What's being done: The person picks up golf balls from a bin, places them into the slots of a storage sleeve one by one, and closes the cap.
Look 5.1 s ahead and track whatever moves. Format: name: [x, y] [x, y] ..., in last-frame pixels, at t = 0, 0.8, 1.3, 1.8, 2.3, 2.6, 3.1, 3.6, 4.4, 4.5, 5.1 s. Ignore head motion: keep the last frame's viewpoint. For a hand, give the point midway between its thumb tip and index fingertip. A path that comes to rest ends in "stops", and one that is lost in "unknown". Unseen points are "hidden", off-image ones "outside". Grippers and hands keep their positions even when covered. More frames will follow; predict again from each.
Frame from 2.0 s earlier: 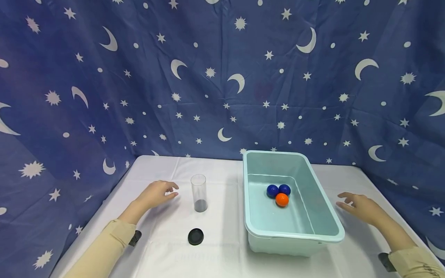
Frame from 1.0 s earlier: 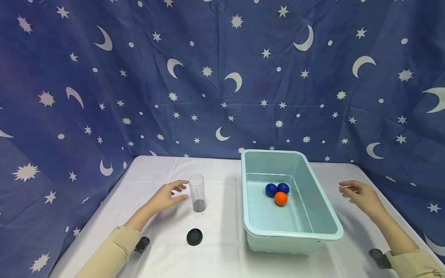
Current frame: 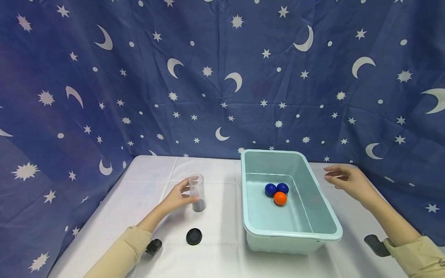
clear plastic tube: [197, 193] [201, 194] [202, 194] [200, 195] [198, 194] [199, 193] [203, 191] [202, 192] [205, 190] [206, 189] [212, 183]
blue golf ball: [270, 190] [270, 190] [270, 190] [270, 190] [270, 190] [270, 190] [270, 190] [269, 191] [270, 186] [271, 186] [272, 174]
left hand: [198, 187] [204, 190] [205, 189] [203, 190] [202, 189] [203, 188] [206, 187] [205, 187] [209, 186] [210, 186] [216, 179]
right hand: [323, 174] [305, 171] [287, 171] [274, 171] [270, 174] [269, 176] [264, 183] [263, 189] [267, 189] [266, 188] [267, 174]

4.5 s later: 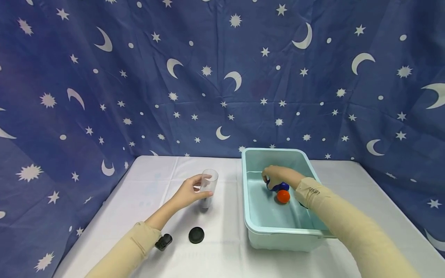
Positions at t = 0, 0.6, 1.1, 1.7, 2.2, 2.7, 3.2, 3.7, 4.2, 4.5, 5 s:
clear plastic tube: [207, 188] [213, 182] [215, 179] [219, 177] [225, 175] [230, 172] [231, 174] [228, 177] [225, 180] [223, 180] [217, 182]
blue golf ball: [272, 184] [272, 172] [276, 161] [273, 156] [261, 153] [252, 155] [247, 159] [220, 191] [217, 194] [214, 195] [208, 196]
left hand: [211, 185] [217, 178] [219, 175] [224, 173] [232, 172] [237, 169] [239, 170] [236, 172] [233, 174] [231, 175] [223, 176]
right hand: [267, 186] [267, 173] [271, 162] [269, 155] [259, 150] [249, 153] [244, 158] [247, 158] [251, 163] [253, 169] [261, 178]

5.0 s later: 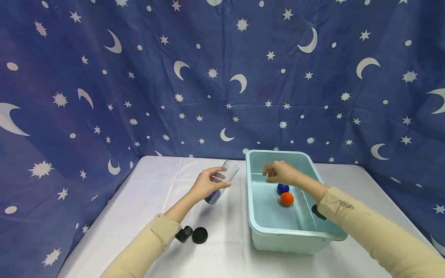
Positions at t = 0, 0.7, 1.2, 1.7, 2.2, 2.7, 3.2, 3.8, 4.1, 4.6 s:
clear plastic tube: [222, 182] [220, 185] [221, 184] [222, 185] [221, 186] [221, 187] [224, 186] [226, 183] [227, 184] [232, 183]
blue golf ball: [213, 196] [212, 199] [212, 198] [214, 199] [212, 199] [213, 200] [215, 199] [217, 197] [219, 198] [224, 197]
orange golf ball: [286, 199] [286, 199] [286, 199] [287, 200] [284, 201] [283, 194] [278, 181] [273, 169] [268, 165] [258, 162]
left hand: [228, 177] [227, 180] [228, 180] [229, 180] [228, 181] [228, 181] [230, 181] [231, 178] [233, 179] [239, 178]
right hand: [265, 180] [276, 192] [283, 198] [284, 200] [282, 201] [278, 194] [273, 181] [269, 168] [265, 164] [256, 160]

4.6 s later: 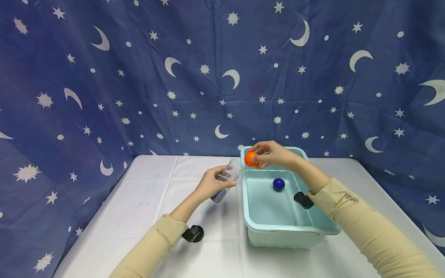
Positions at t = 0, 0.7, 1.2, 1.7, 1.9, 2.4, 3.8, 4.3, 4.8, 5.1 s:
orange golf ball: [251, 159] [243, 163] [225, 182] [226, 182] [225, 182] [222, 183] stops
right hand: [250, 157] [242, 161] [249, 160] [254, 163] [255, 166] [259, 171] [274, 176] [275, 183] stops

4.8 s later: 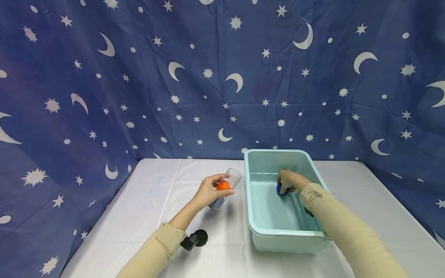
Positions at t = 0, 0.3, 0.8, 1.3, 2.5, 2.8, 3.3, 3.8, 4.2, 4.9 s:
clear plastic tube: [225, 188] [225, 189] [225, 188] [227, 189] [231, 186] [231, 186] [228, 188] [221, 189] [213, 191] [201, 192]
blue golf ball: [216, 202] [217, 202] [217, 202] [218, 202] [223, 199] [222, 199] [219, 201] [213, 203] [205, 205] [193, 207]
orange golf ball: [223, 188] [224, 188] [225, 188] [225, 188] [230, 185] [230, 185] [226, 187] [220, 189] [212, 190] [199, 192]
blue golf ball: [282, 188] [282, 187] [279, 184] [272, 175] [255, 164] [250, 166] [235, 180] [227, 180] [219, 182] [206, 184]
left hand: [231, 184] [231, 184] [232, 184] [233, 184] [238, 181] [238, 181] [236, 184] [228, 186] [220, 187] [206, 187]
right hand: [279, 189] [280, 188] [276, 184] [270, 174] [254, 163] [247, 165] [244, 168] [237, 179] [232, 194] [216, 221]

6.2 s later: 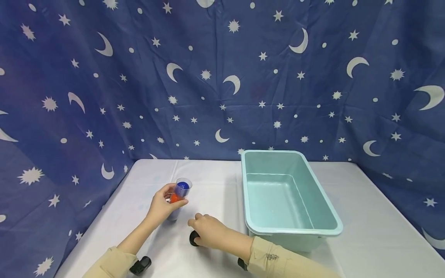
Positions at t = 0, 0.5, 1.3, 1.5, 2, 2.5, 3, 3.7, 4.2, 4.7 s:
clear plastic tube: [177, 198] [172, 202] [173, 204] [173, 204] [176, 203] [180, 202] [191, 199] [212, 192] [217, 189] [213, 187]
black round cap: [195, 239] [194, 238] [193, 239] [194, 239] [198, 239] [203, 230] [216, 201] [217, 171] [225, 169] [225, 170]
blue golf ball: [172, 212] [167, 216] [167, 218] [168, 219] [171, 217] [175, 216] [186, 214] [207, 207] [211, 204] [204, 202]
orange golf ball: [175, 199] [170, 202] [171, 204] [171, 204] [173, 203] [178, 202] [189, 199] [211, 191] [215, 189] [209, 188]
blue golf ball: [181, 188] [176, 191] [176, 193] [177, 193] [179, 192] [185, 192] [195, 188] [214, 182] [220, 180] [218, 178]
left hand: [183, 192] [178, 195] [178, 197] [178, 198] [181, 197] [186, 196] [197, 193] [216, 186] [223, 182] [219, 180]
right hand: [193, 234] [193, 237] [193, 242] [193, 243] [197, 242] [200, 231] [212, 204] [219, 174] [222, 172] [223, 174]

